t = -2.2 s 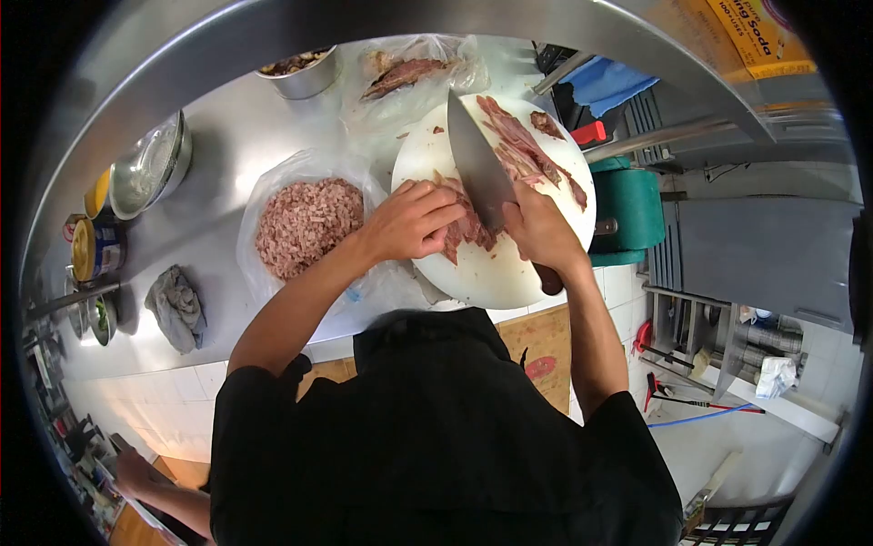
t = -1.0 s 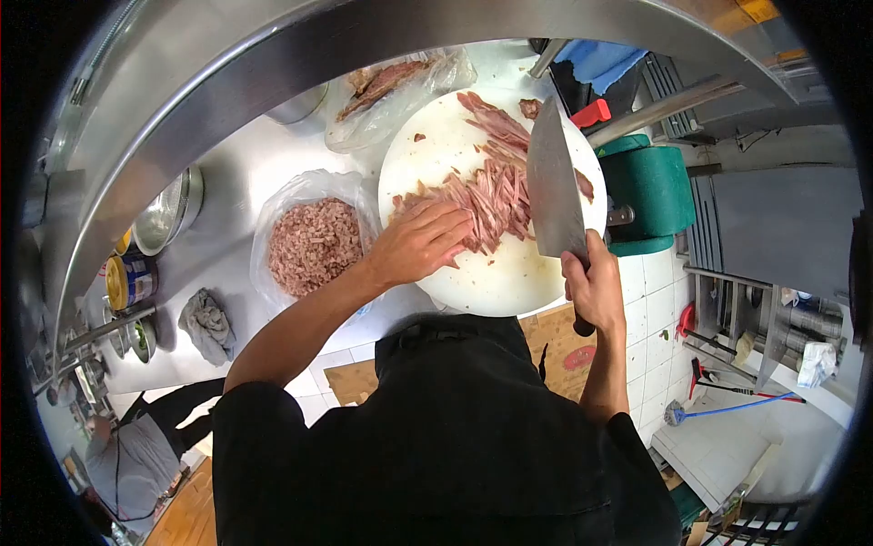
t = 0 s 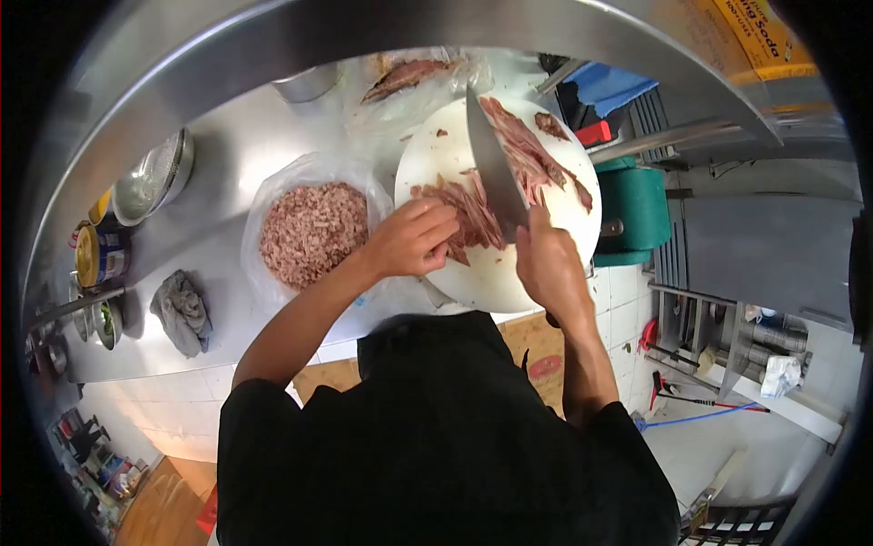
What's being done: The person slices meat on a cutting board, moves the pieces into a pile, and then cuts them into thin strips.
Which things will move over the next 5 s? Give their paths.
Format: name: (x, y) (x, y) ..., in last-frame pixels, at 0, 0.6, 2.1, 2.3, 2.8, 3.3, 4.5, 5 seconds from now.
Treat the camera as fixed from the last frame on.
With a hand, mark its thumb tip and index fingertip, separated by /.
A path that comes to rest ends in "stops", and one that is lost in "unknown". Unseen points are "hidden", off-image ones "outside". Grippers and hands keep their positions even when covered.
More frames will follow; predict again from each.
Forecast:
large cleaver knife: (501, 184) (505, 177) (506, 174) (508, 167) (510, 157) (503, 159) (516, 164) (490, 183)
left hand: (437, 243)/(454, 225) (437, 245)/(454, 227) (424, 254)/(439, 232) (422, 252)/(439, 229) (423, 252)/(437, 231) (421, 250)/(435, 233) (430, 243)/(443, 227) (428, 242)/(440, 227)
right hand: (523, 231)/(532, 230) (512, 238)/(523, 236) (523, 231)/(530, 226) (532, 244)/(539, 236) (526, 228)/(539, 223) (527, 213)/(541, 205) (537, 231)/(549, 216) (515, 216)/(522, 211)

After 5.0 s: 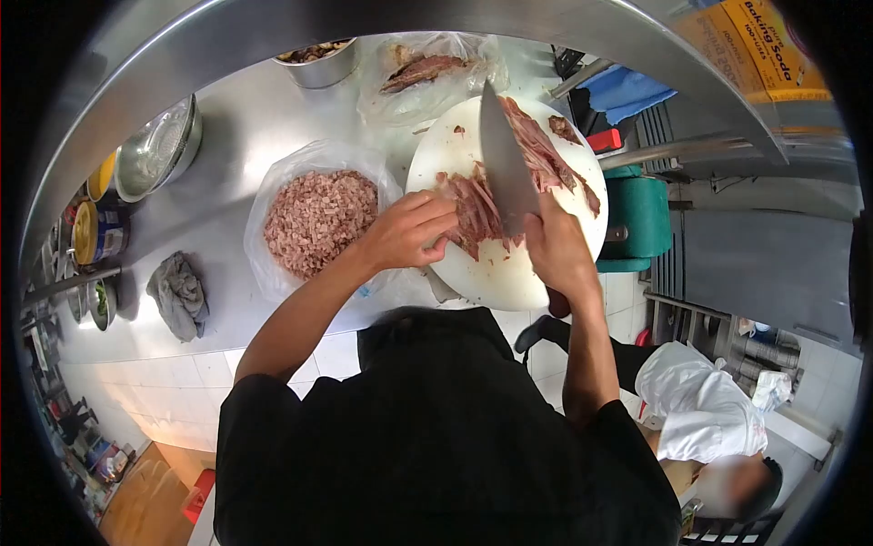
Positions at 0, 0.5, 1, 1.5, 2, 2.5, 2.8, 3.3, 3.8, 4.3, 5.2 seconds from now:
large cleaver knife: (506, 180) (498, 182) (497, 175) (489, 179) (486, 185) (492, 181) (476, 177) (508, 159) (467, 184) (521, 152) (515, 164)
right hand: (529, 215)/(535, 210) (521, 213)/(527, 202) (514, 203)/(523, 195) (511, 213)/(521, 206) (508, 218)/(515, 207) (514, 215)/(523, 205) (497, 239)/(510, 233) (525, 223)/(534, 218) (497, 237)/(501, 233) (537, 215)/(545, 207) (536, 220)/(548, 211)

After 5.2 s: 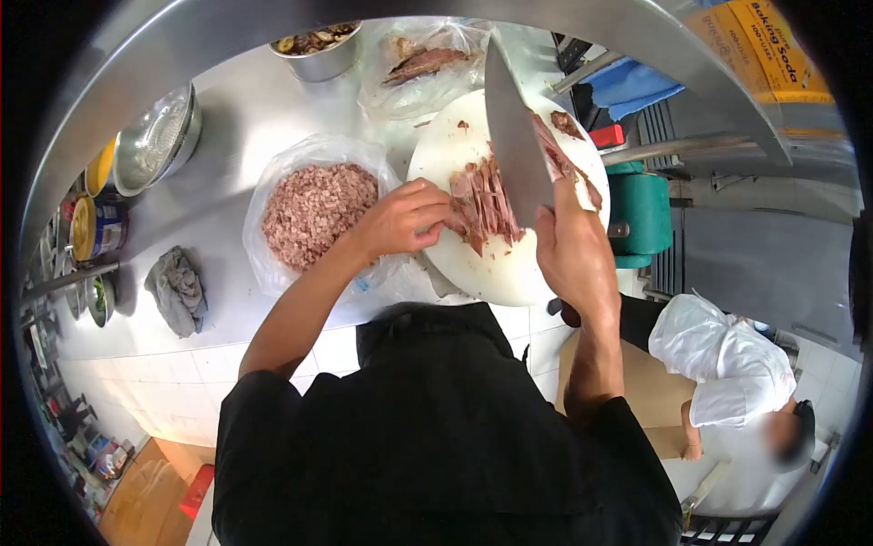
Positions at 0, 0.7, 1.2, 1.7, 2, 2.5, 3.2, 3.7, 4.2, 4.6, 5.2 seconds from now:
large cleaver knife: (518, 157) (482, 164) (499, 174) (499, 179) (478, 167) (467, 175) (488, 172) (488, 180) (487, 181) (474, 183) (478, 181)
pile of sliced meat: (483, 205) (470, 211) (474, 209) (471, 206) (467, 208) (518, 183) (468, 214) (527, 171) (529, 172) (522, 179) (524, 177)
right hand: (539, 214)/(552, 205) (511, 209)/(517, 198) (521, 214)/(530, 203) (522, 212)/(531, 204) (501, 217)/(511, 208) (493, 228)/(501, 220) (512, 203)/(518, 188) (510, 208)/(520, 201) (513, 209)/(522, 204) (496, 222)/(504, 215) (499, 214)/(509, 211)

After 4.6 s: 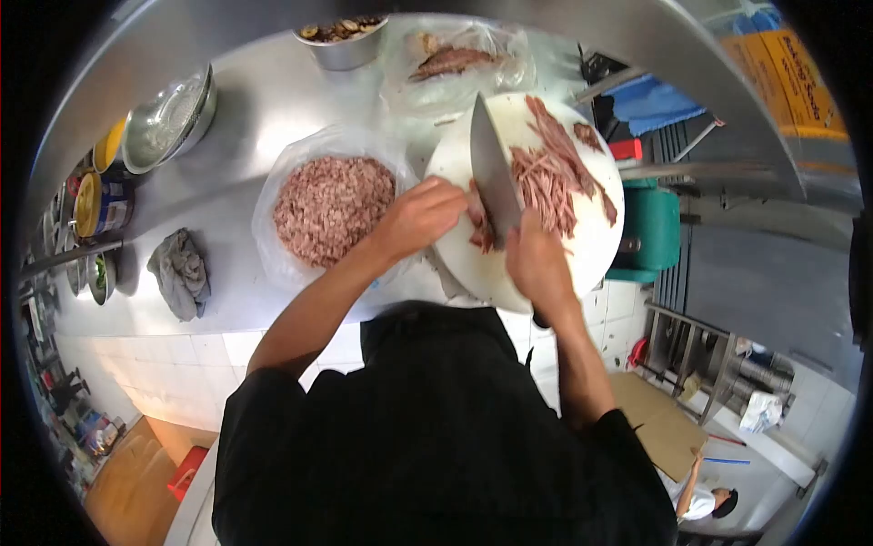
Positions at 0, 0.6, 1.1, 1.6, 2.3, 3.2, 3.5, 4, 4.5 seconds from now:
large cleaver knife: (495, 188) (500, 187) (504, 194) (503, 195) (496, 191) (525, 190) (491, 193) (590, 198) (618, 257)
left hand: (450, 215)/(462, 206) (453, 215)/(464, 206) (454, 217)/(468, 206) (452, 216)/(468, 206) (439, 219)/(447, 212) (405, 202)/(408, 195) (414, 213)/(415, 208) (474, 243)/(474, 227) (475, 216)/(477, 209)
right hand: (514, 230)/(522, 223) (518, 222)/(528, 219) (526, 228)/(536, 221) (520, 229)/(532, 225) (515, 224)/(524, 221) (541, 258)/(553, 250) (504, 225)/(513, 218) (603, 238)/(599, 234) (615, 295)/(613, 299)

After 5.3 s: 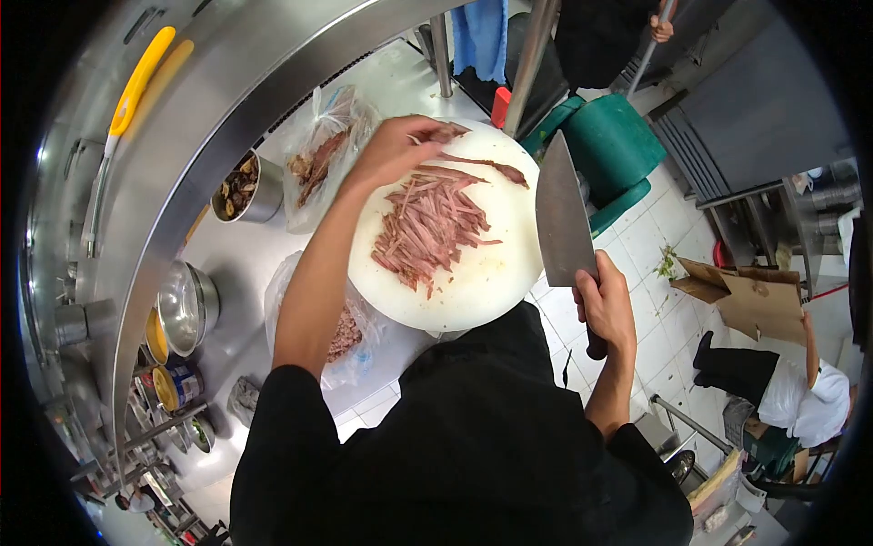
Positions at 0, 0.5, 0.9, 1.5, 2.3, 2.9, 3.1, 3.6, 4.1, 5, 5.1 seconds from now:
large cleaver knife: (565, 229) (396, 278) (413, 259) (382, 268) (384, 271) (381, 270) (380, 261) (386, 273) (417, 230) (389, 246) (396, 241)
long meat slice: (439, 135) (284, 239) (380, 273) (382, 274) (387, 276) (382, 276) (368, 267) (377, 278) (373, 265) (351, 287) (351, 287)
left hand: (440, 151)/(441, 137) (286, 250)/(275, 231) (393, 314)/(390, 293) (387, 291)/(389, 283) (392, 293)/(392, 280) (390, 292)/(390, 281) (390, 291)/(389, 281) (388, 290)/(388, 281) (392, 292)/(397, 277) (380, 309)/(373, 305) (394, 298)/(389, 293)
right hand: (580, 274)/(583, 275) (428, 305)/(422, 284) (451, 283)/(450, 262) (440, 313)/(435, 298) (433, 305)/(433, 292) (430, 302)/(428, 290) (420, 290)/(423, 278) (434, 306)/(429, 285) (454, 255)/(453, 237) (425, 276)/(429, 261) (432, 275)/(436, 260)

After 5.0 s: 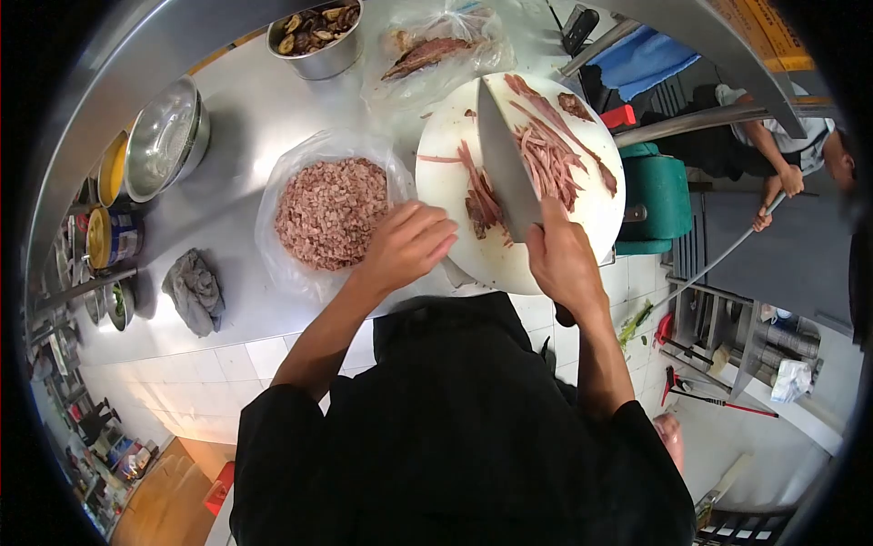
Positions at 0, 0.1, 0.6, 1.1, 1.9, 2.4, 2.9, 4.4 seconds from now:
large cleaver knife: (509, 180) (526, 181) (472, 182) (522, 162) (494, 187) (491, 181) (576, 166) (634, 246)
thin dark-tipped meat strip: (597, 161) (597, 161) (597, 161) (597, 161) (597, 161) (597, 161) (597, 161) (562, 98)
left hand: (447, 237)/(449, 229) (466, 232)/(468, 224) (411, 228)/(408, 224) (407, 235)/(404, 231) (431, 244)/(426, 241) (408, 236)/(404, 233) (466, 232)/(462, 222) (556, 81)/(562, 53)
right hand: (534, 229)/(543, 217) (548, 233)/(558, 222) (499, 244)/(507, 231) (549, 227)/(561, 214) (522, 226)/(531, 218) (520, 244)/(532, 234) (590, 218)/(593, 207) (631, 286)/(632, 290)

